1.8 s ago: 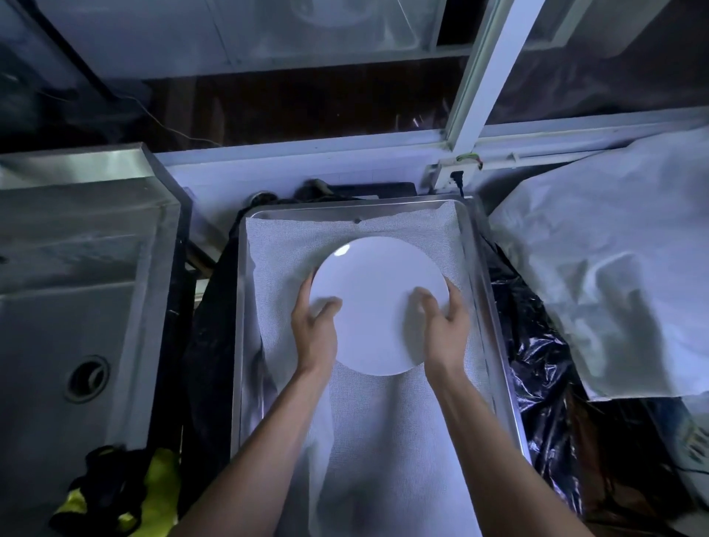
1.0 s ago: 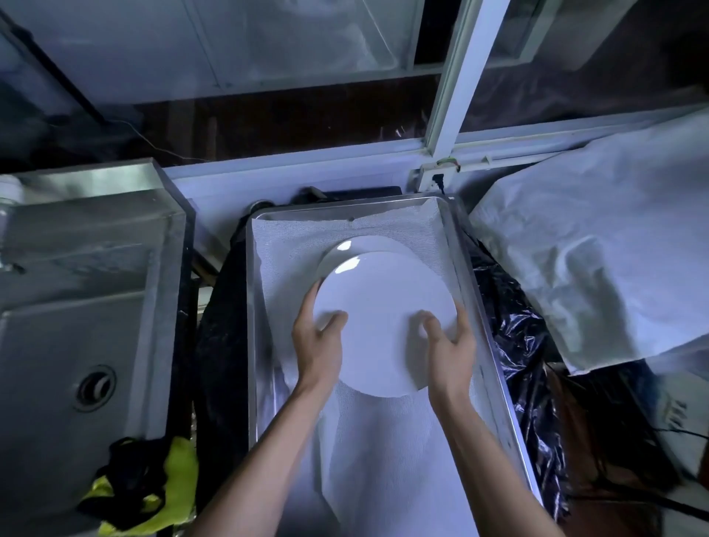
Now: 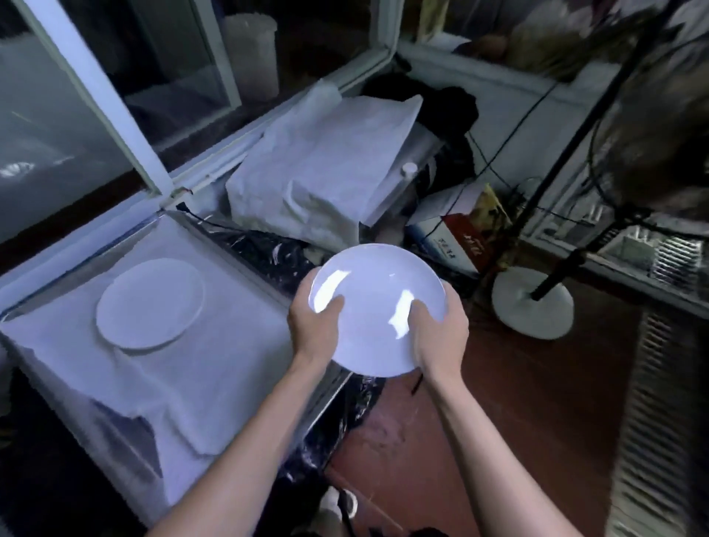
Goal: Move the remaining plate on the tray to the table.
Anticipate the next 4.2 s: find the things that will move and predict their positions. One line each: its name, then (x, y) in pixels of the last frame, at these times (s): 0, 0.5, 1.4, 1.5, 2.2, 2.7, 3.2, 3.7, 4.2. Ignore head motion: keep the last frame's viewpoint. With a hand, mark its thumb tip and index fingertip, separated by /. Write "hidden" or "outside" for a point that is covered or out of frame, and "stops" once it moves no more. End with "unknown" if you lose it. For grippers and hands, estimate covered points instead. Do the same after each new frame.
small stack of white plates: (378, 310) (698, 445) outside outside hidden hidden hidden hidden hidden
left hand: (338, 301)/(329, 270) (654, 403)/(687, 378) outside outside unknown
right hand: (419, 309)/(424, 282) outside outside unknown

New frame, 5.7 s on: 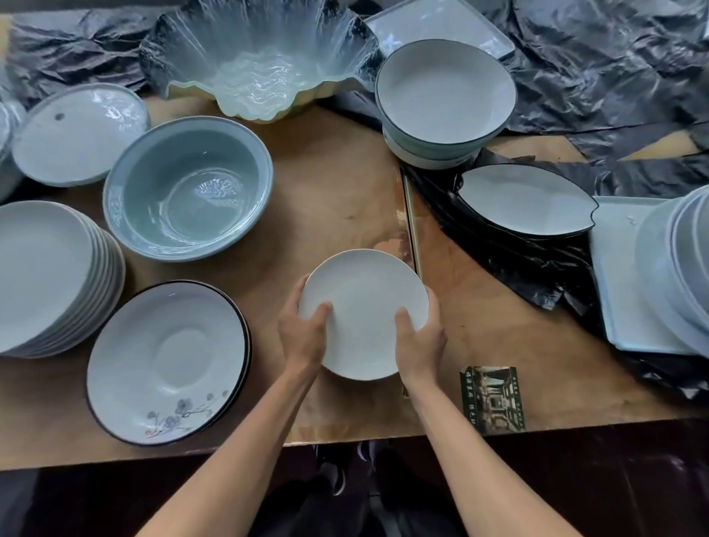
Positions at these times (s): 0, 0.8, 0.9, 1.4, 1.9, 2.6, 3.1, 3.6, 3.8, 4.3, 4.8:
left hand: (326, 305)/(313, 277) (326, 301)/(314, 276) (326, 300)/(314, 276) (318, 301)/(320, 275) (366, 301)/(374, 276) outside outside unknown
right hand: (402, 310)/(418, 285) (398, 309)/(414, 282) (398, 310)/(413, 283) (402, 307)/(421, 280) (427, 330)/(435, 305) outside outside unknown

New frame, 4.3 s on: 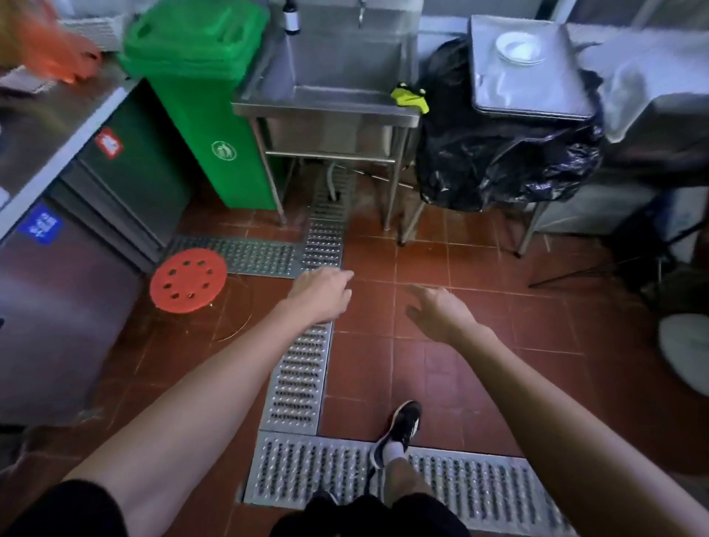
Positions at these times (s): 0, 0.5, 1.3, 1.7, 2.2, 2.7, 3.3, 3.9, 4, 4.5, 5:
white round plate: (520, 48) (520, 48) (520, 48) (520, 48) (520, 48) (520, 48) (522, 48) (524, 45) (527, 41) (541, 41) (601, 53)
left hand: (349, 289)/(351, 274) (419, 202)/(417, 195) (446, 105)/(448, 104) (478, 78)/(478, 79) (499, 61)/(499, 60) (502, 39)/(506, 35) (501, 43)/(506, 35) (507, 40)/(503, 31) (511, 34)/(506, 26) (524, 34)/(521, 24) (588, 42)/(594, 35)
right hand: (409, 305)/(408, 294) (473, 212)/(469, 211) (485, 116)/(488, 111) (513, 89)/(512, 86) (531, 73)/(531, 71) (538, 54)/(542, 51) (541, 53)/(547, 47) (543, 43)/(553, 40) (547, 38)/(557, 34) (564, 32)/(575, 33) (627, 51)/(641, 50)

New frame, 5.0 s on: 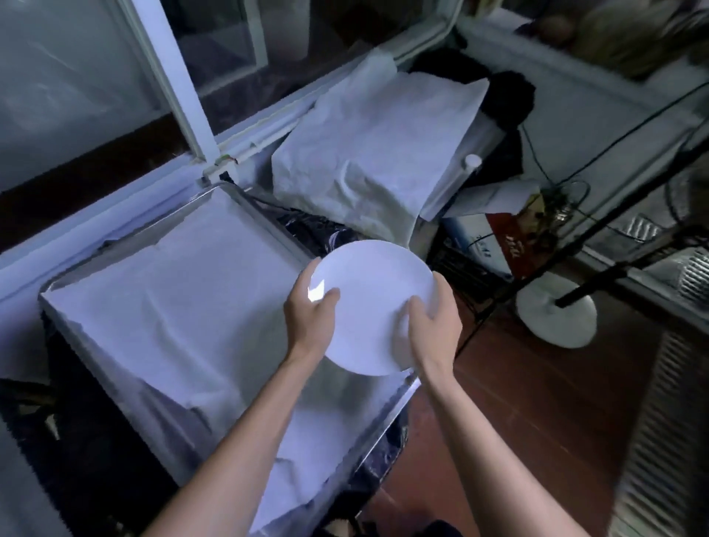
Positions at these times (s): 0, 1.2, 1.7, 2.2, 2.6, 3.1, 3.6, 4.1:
white round plate: (372, 307) outside outside hidden hidden hidden hidden hidden
left hand: (333, 293)/(324, 261) outside outside unknown
right hand: (417, 301)/(425, 272) outside unknown

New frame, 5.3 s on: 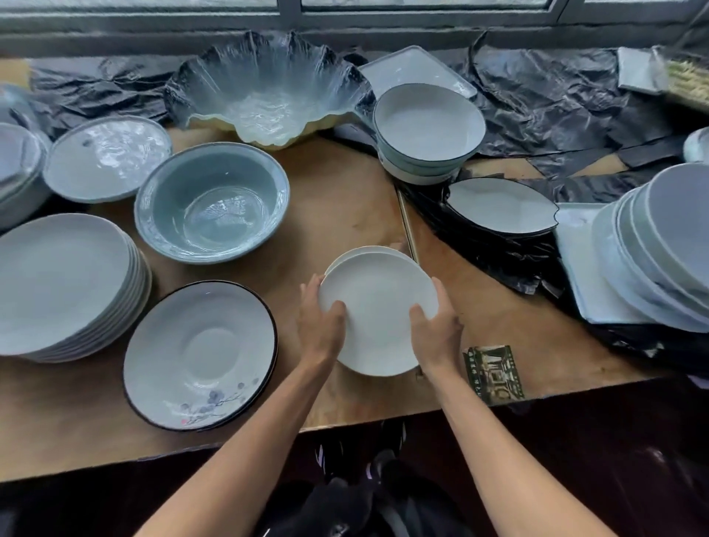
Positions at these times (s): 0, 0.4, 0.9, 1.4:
white round plate: (378, 313) (380, 297) stops
left hand: (337, 305)/(326, 274) (345, 291)/(341, 269) (343, 289)/(338, 265) (344, 288)/(333, 261)
right hand: (417, 309)/(423, 281) (416, 290)/(419, 262) stops

